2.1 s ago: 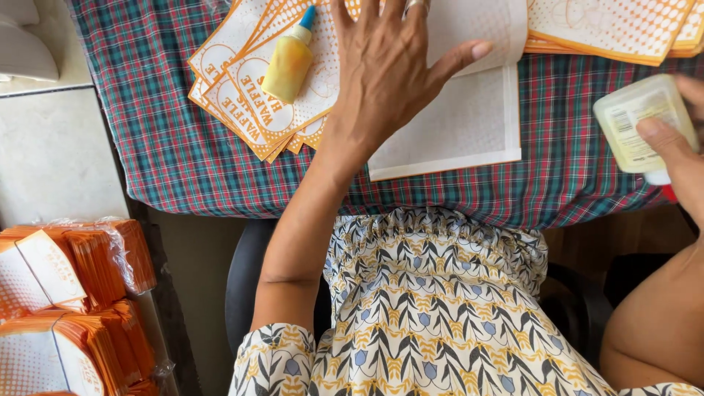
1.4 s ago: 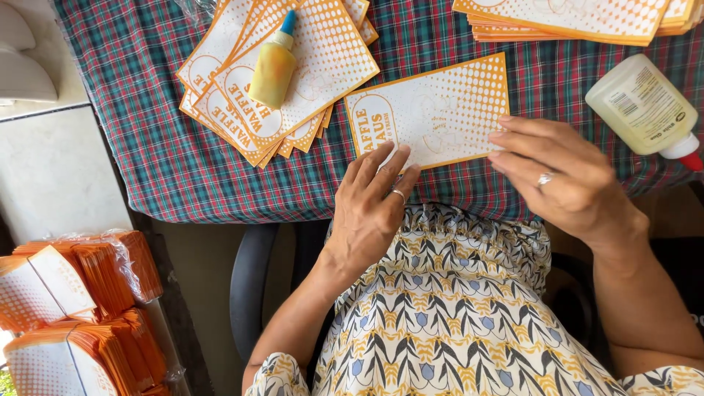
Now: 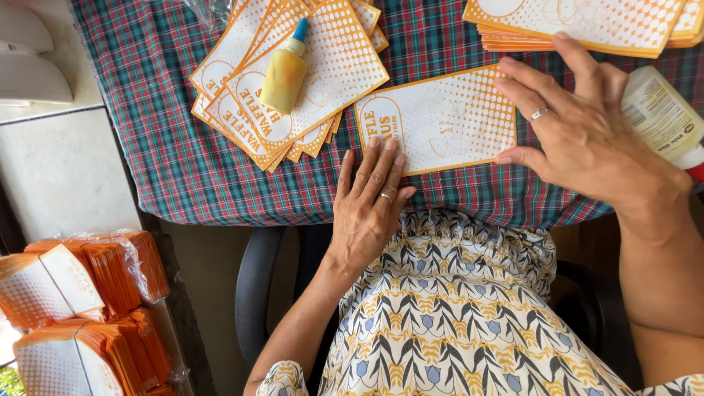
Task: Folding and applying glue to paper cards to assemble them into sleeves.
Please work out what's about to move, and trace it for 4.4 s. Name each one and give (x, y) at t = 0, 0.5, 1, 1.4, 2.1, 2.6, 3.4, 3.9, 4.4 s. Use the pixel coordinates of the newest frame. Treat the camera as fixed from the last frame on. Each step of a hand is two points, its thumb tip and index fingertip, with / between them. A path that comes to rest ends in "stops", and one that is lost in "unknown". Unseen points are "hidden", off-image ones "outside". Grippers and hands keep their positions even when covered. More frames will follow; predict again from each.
orange and white Waffle Haus paper sleeve: (437, 121) (436, 124) (433, 126) (416, 186) (289, 67) stops
orange and white Waffle Haus paper sleeve: (577, 21) (577, 21) (577, 21) (577, 21) (577, 21) (522, 30) (454, 135) (465, 137) (450, 132)
left hand: (417, 189)/(404, 156) (448, 124)/(451, 86) (354, 154)/(352, 115) (315, 86)/(258, 44) (301, 93)/(263, 63) (303, 84)/(272, 55) (442, 176)/(439, 176) (512, 215)/(495, 194) (498, 159)/(486, 108)
right hand: (506, 165)/(498, 82) (502, 164)/(497, 72) (505, 165)/(503, 94) (448, 203)/(417, 197) (341, 117)/(331, 54) (522, 88)/(503, 66) (569, 150)/(563, 135) (539, 162)/(511, 151) (628, 147)/(699, 118)

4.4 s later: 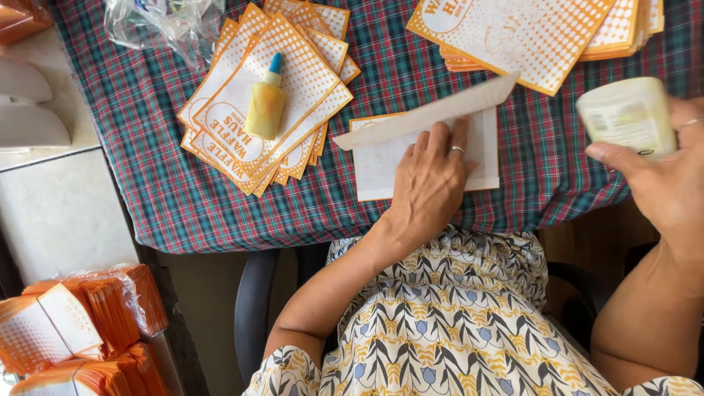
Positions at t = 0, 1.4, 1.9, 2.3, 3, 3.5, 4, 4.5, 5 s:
large glue bottle with red tip: (627, 119) (581, 156) (572, 173) (454, 196) (629, 128) (617, 125) stops
left hand: (475, 166)/(458, 119) (476, 173)/(449, 130) (448, 160)/(440, 149) (434, 147)/(436, 163) (450, 235)/(448, 232) (387, 202)/(393, 187) (386, 198)/(390, 185) (395, 201)/(387, 188) (465, 138)/(459, 100)
right hand: (595, 145)/(653, 114) (556, 167)/(596, 148) (545, 183)/(585, 174) (443, 207)/(466, 186) (639, 126)/(644, 109) (484, 178)/(482, 172) (482, 175)/(483, 173) (498, 183)/(488, 113) (499, 180)/(487, 99)

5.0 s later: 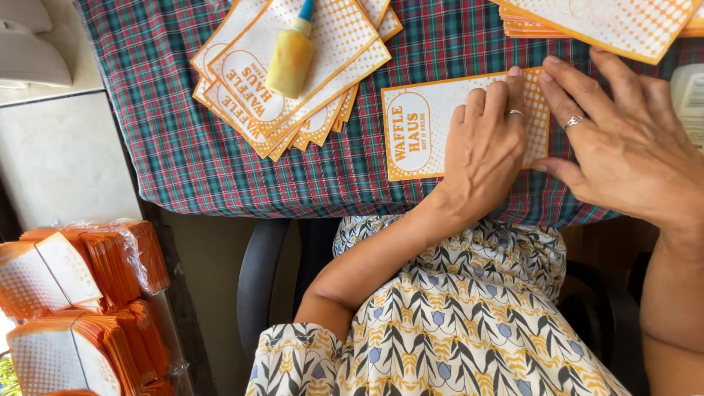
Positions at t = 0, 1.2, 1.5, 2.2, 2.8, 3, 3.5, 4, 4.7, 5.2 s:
large glue bottle with red tip: (690, 99) (690, 99) (690, 99) (690, 99) (690, 99) (690, 99) (690, 99) (682, 90) (670, 78) (661, 129)
small yellow glue bottle with blue tip: (290, 58) (145, 35) (297, 50) (288, 59) stops
orange and white Waffle Haus paper sleeve: (465, 124) (341, 54) (307, 52) stops
orange and white Waffle Haus paper sleeve: (605, 22) (605, 22) (605, 22) (486, 120) (497, 122) (495, 126) (490, 122) (476, 124) (473, 127) (471, 122)
left hand: (510, 120)/(513, 75) (188, 60)/(113, 58) (310, 66)/(264, 36) (465, 173)/(471, 160) (482, 162)/(466, 150) (482, 148)/(465, 149) (510, 157)/(531, 125) (523, 145)/(507, 88) (526, 158)/(505, 87) (525, 157)/(504, 83)
right hand: (542, 170)/(546, 77) (378, 86)/(322, 72) (374, 114)/(361, 43) (554, 175)/(507, 139) (611, 152)/(563, 145) (611, 156)/(562, 138) (672, 136)/(661, 92) unknown

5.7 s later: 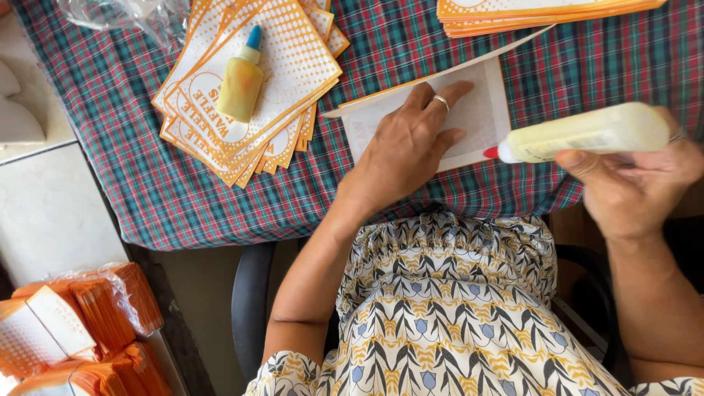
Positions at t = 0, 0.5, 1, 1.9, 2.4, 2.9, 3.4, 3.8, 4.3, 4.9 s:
large glue bottle with red tip: (585, 134) (428, 177) (645, 83) (627, 79) stops
orange and white Waffle Haus paper sleeve: (427, 116) (427, 103) (431, 122) (424, 119) (425, 119) (428, 124) (426, 126) (398, 190) (257, 74) (257, 77)
orange and white Waffle Haus paper sleeve: (544, 8) (544, 8) (544, 8) (544, 8) (544, 8) (544, 8) (544, 8) (544, 8) (544, 8) (458, 54)
left hand: (459, 131)/(464, 85) (412, 82)/(468, 100) (457, 223)/(451, 217) (384, 185)/(393, 171) (388, 181)/(392, 175) (445, 115)/(446, 67) (355, 128)/(326, 103) (256, 85)/(214, 62) (243, 79)/(203, 57) (391, 106)/(372, 76)
right hand: (565, 151)/(623, 130) (422, 189)/(431, 163) (644, 89)/(646, 72) (491, 154)/(488, 149) (506, 148)/(493, 111) (511, 157)/(488, 66) (488, 172)/(473, 90) (420, 200)/(395, 192) (308, 141)/(272, 71) (418, 183)/(435, 104)

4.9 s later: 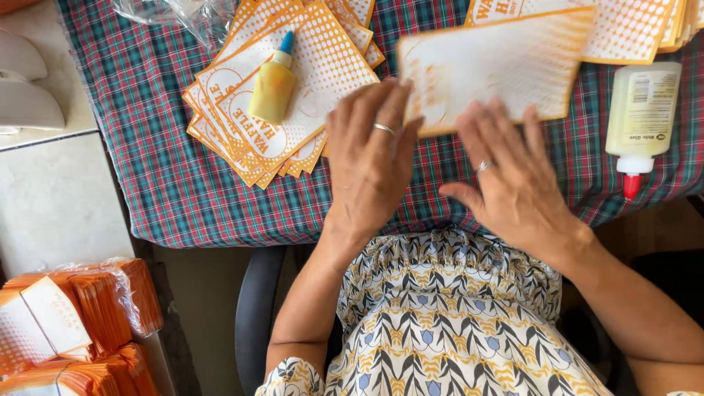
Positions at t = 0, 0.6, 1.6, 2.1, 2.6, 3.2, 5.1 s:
large glue bottle with red tip: (642, 113) (642, 113) (646, 112) (643, 91) (609, 71) (615, 129) (626, 102)
orange and white Waffle Haus paper sleeve: (493, 73) (454, 124) (457, 124) (451, 126) (447, 128) (447, 125) hidden
left hand: (422, 117)/(410, 87) (435, 173)/(441, 163) (484, 153)/(484, 129) (491, 146)/(480, 84) (492, 154)/(481, 80) (491, 153)/(469, 100) unknown
right hand: (438, 194)/(462, 119) (559, 146)/(550, 137) (633, 122)/(680, 76) (635, 106)/(671, 59) (578, 85)/(654, 44) (594, 142)/(630, 107) (638, 91)/(664, 61)

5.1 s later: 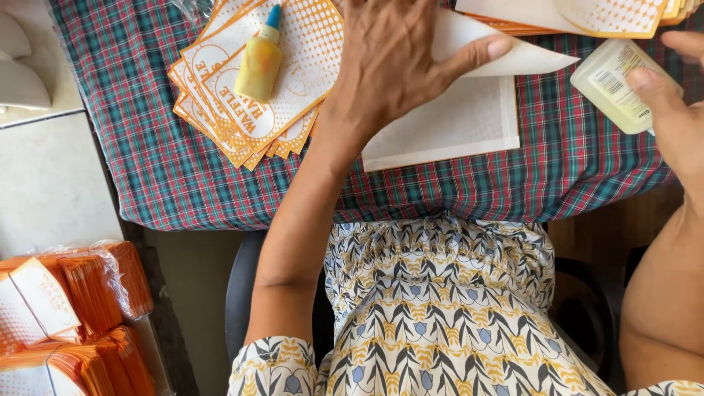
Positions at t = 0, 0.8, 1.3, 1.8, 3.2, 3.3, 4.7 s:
orange and white Waffle Haus paper sleeve: hidden (435, 107) (435, 105) (435, 105) (432, 112) (432, 113) (281, 62)
orange and white Waffle Haus paper sleeve: (567, 13) (567, 13) (567, 13) (567, 13) (567, 13) (567, 13) (436, 117)
right hand: (637, 73)/(664, 41) (497, 149)/(494, 147) (497, 147)/(493, 143) (497, 144)/(494, 140) (481, 167)/(468, 94) (415, 217)/(414, 124) (444, 177)/(440, 127)

